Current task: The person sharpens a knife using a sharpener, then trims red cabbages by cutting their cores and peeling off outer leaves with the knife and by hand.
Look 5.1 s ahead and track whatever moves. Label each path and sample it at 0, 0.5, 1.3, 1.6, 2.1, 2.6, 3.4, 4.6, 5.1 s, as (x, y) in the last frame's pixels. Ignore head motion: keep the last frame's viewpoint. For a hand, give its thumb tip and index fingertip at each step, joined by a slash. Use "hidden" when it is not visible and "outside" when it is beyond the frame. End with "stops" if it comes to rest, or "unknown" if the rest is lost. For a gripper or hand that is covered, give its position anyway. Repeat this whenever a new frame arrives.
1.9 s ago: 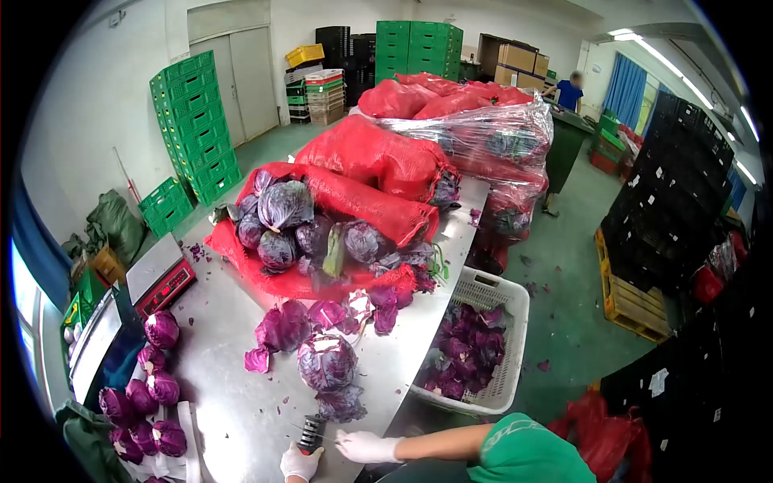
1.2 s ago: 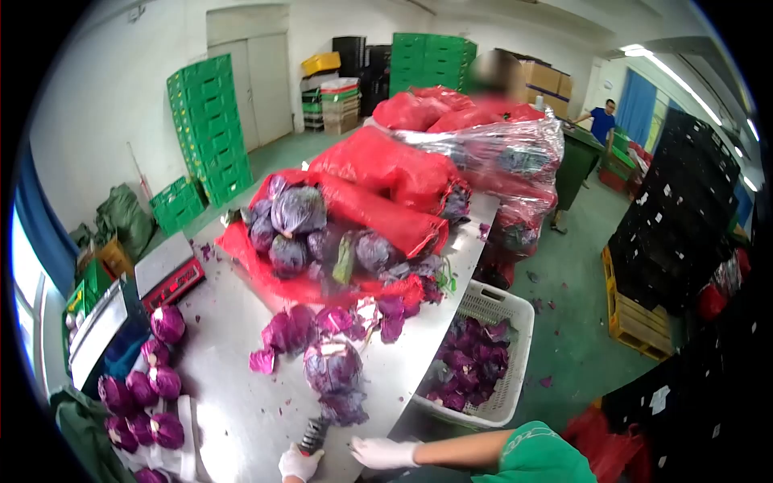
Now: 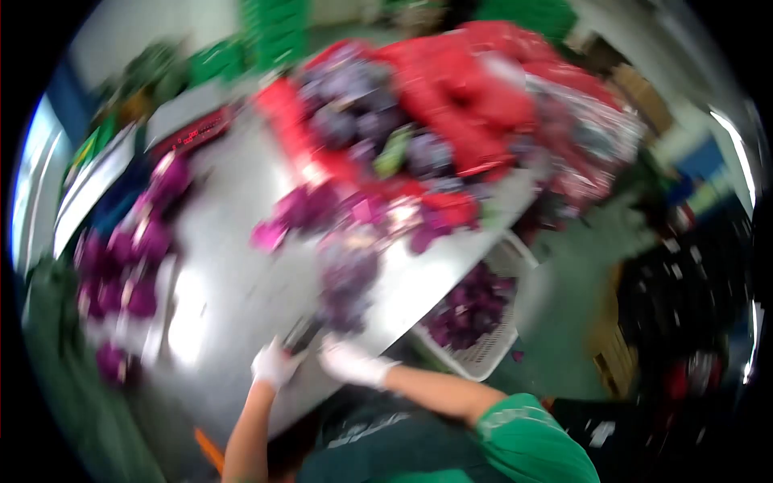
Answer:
curved knife with wooden handle: (327, 345) (325, 348) (332, 351) (337, 354) (316, 341) (329, 350) (345, 352) (312, 327) (347, 350)
left hand: (308, 355)/(282, 350) (308, 353)/(280, 324) (305, 350)/(285, 329) (306, 350)/(286, 330) (309, 352)/(294, 332) (306, 354)/(282, 341) (314, 358)/(289, 349) stops
right hand: (331, 363)/(337, 356) (336, 361)/(339, 351) (341, 361)/(345, 349) (344, 365)/(348, 352) (327, 351)/(331, 343) (339, 362)/(343, 353) (353, 371)/(362, 359) (325, 349)/(332, 340) (356, 373)/(356, 357)

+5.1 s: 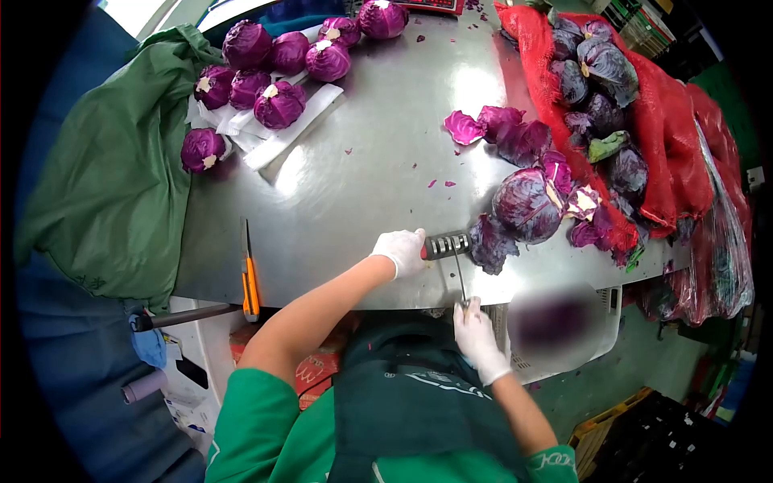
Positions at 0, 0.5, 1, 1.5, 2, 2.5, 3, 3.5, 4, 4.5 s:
black and red knife sharpener: (442, 246) (444, 248) (371, 292) (182, 333) (182, 333) (182, 333) hidden hidden hidden hidden
curved knife with wooden handle: (461, 279) (454, 246) (466, 212) (375, 231) (386, 231) (442, 265) (517, 281) (539, 267) (565, 249) (579, 253)
red cabbage head: (528, 205) (528, 205) (528, 205) (528, 205) (528, 205) (528, 205) (528, 205) (521, 212) (528, 240) (551, 238)
left hand: (431, 264)/(414, 242) (432, 266)/(416, 246) (379, 319)/(359, 298) (198, 342)/(201, 349) (186, 302)/(181, 307) (233, 351)/(226, 354) (485, 185)/(466, 167) (529, 194)/(517, 194) (526, 235)/(534, 198) (563, 245)/(561, 200)
right hand: (454, 305)/(463, 291) (447, 281)/(457, 272) (461, 259)/(463, 251) (381, 258)/(386, 255) (381, 265)/(392, 241) (432, 269)/(440, 265) (501, 295)/(512, 287) (517, 277)/(515, 278) (559, 267)/(558, 258) (574, 263)/(590, 244)

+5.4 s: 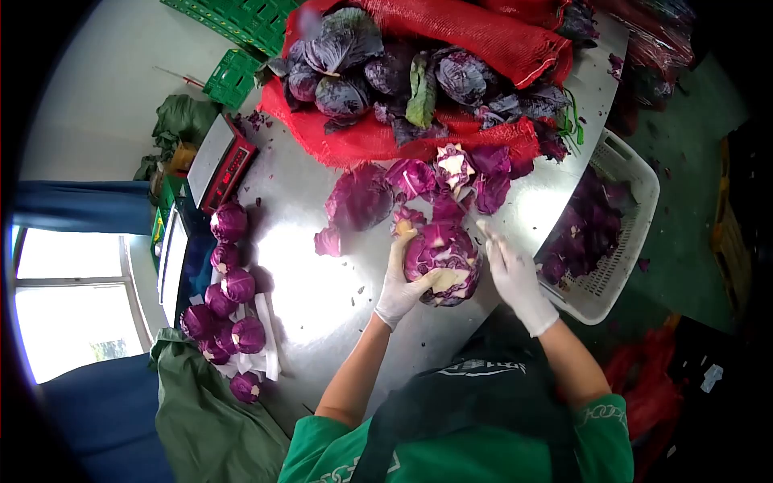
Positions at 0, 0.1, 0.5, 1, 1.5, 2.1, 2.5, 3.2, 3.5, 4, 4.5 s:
curved knife with wooden handle: (483, 234) (475, 252) (507, 221) (473, 243) (482, 214) (480, 218) (465, 253) (467, 211) (446, 207) (464, 217) (438, 249)
red cabbage head: (441, 263) (444, 266) (450, 269) (446, 262) (448, 263) (445, 266) (427, 270) (423, 271) (420, 278) stops
left hand: (438, 273)/(416, 230) (445, 272)/(421, 230) (448, 279)/(428, 233) (442, 267)/(422, 227) (444, 267)/(421, 228) (436, 277)/(435, 242) (420, 288)/(396, 248) (425, 288)/(392, 261) (423, 292)/(395, 248) (424, 292)/(392, 253) (431, 293)/(399, 244)
right hand: (486, 241)/(480, 219) (477, 266)/(476, 239) (510, 224)/(511, 214) (474, 261)/(472, 232) (489, 229)/(490, 216) (478, 233)/(483, 222) (466, 263)/(461, 242) (470, 215)/(468, 201) (450, 220)/(450, 201) (472, 229)/(474, 218) (446, 261)/(451, 248)

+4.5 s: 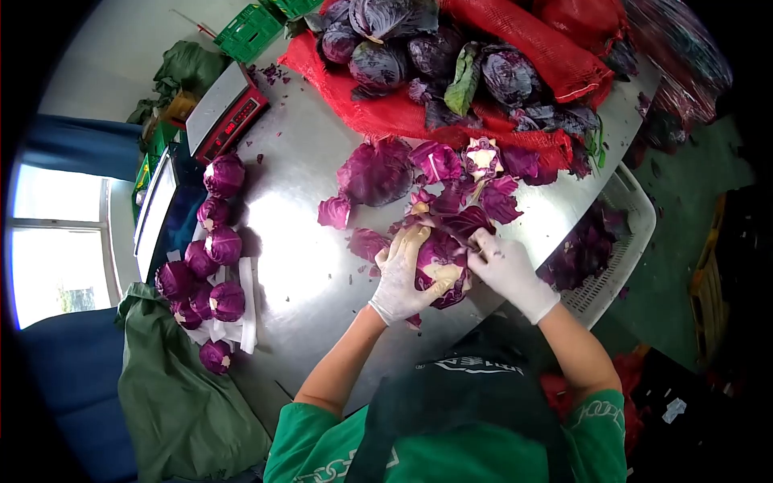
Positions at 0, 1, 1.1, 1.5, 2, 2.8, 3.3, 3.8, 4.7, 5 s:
curved knife with wooden handle: (458, 239) (482, 213) (471, 232) (443, 255) (446, 251) (442, 236) (433, 233) (423, 249) (431, 238) (465, 210)
red cabbage head: (436, 268) (425, 267) (420, 267) (416, 270) (416, 273) (404, 265) (417, 274) (419, 281) (412, 281) (410, 278)
left hand: (447, 282)/(423, 227) (436, 296)/(397, 244) (433, 297)/(386, 244) (436, 305)/(393, 251) (438, 313)/(388, 260) (420, 280)/(359, 241) (417, 306)/(413, 240) (427, 312)/(413, 249) (411, 314)/(404, 250) (423, 312)/(391, 251)
right hand: (466, 252)/(470, 240) (487, 231)/(487, 220) (470, 244)/(471, 220) (440, 278)/(444, 242) (428, 275)/(444, 234) (441, 260)/(447, 227) (440, 271)/(442, 243) (430, 280)/(426, 254) (440, 246)/(435, 230) (463, 218)/(465, 204)

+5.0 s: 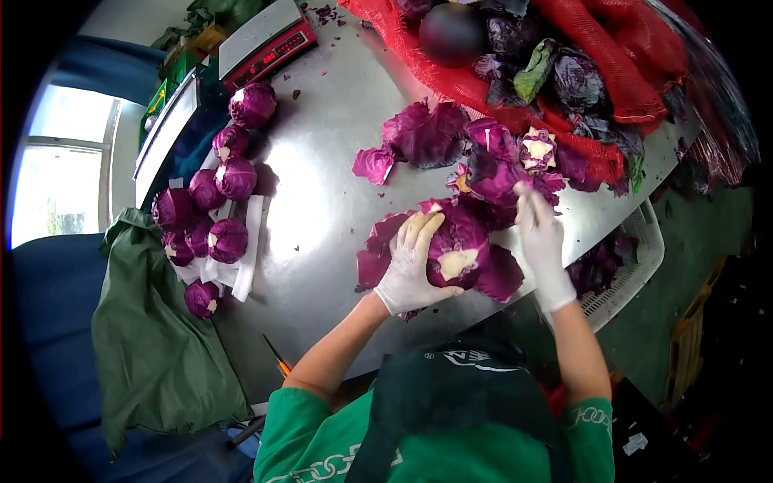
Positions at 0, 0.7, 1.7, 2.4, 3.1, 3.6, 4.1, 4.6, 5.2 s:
curved knife with wooden handle: (519, 193) (467, 229) (471, 248) (491, 198) (493, 213) (500, 201) (517, 170) (501, 209) (495, 231)
red cabbage head: (453, 249) (455, 245) (455, 245) (452, 256) (453, 234) (474, 228) (473, 241) (458, 244) (453, 251)
left hand: (456, 288)/(440, 216) (470, 270)/(442, 202) (470, 268)/(431, 220) (461, 285)/(430, 229) (459, 243)/(444, 218) (473, 209)/(465, 196) (477, 251)/(462, 211) (457, 255)/(442, 206) (450, 269)/(439, 213)
right hand: (517, 201)/(519, 188) (481, 247)/(485, 213) (477, 265)/(496, 233) (476, 205)/(496, 187) (470, 241)/(493, 195) (479, 220)/(498, 186) (506, 168)/(517, 173) (475, 254)/(509, 197) (485, 256)/(495, 217)

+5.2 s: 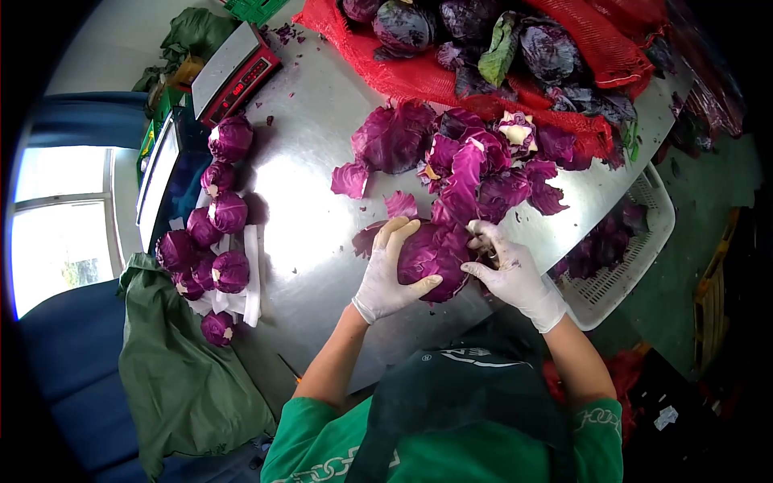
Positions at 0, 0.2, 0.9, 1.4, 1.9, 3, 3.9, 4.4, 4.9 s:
curved knife with wooden handle: (475, 234) (476, 250) (468, 233) (457, 197) (423, 224) (449, 271) (442, 229) (470, 269) (431, 252)
red cabbage head: (432, 261) (433, 261) (431, 269) (421, 291) (412, 291) (406, 276) (401, 276) (403, 279) (399, 283)
left hand: (433, 279)/(413, 224) (432, 280)/(412, 226) (435, 284)/(414, 235) (433, 309)/(392, 263) (427, 311)/(369, 271) (408, 278)/(361, 246) (396, 281)/(363, 250) (402, 289)/(364, 254) (420, 304)/(378, 255)
right hand: (467, 262)/(472, 219) (459, 272)/(464, 236) (465, 248)/(466, 233) (461, 222)/(466, 197) (423, 264)/(418, 242) (452, 298)/(450, 262) (446, 243)/(450, 235) (464, 271)/(465, 262) (425, 282)/(427, 253)

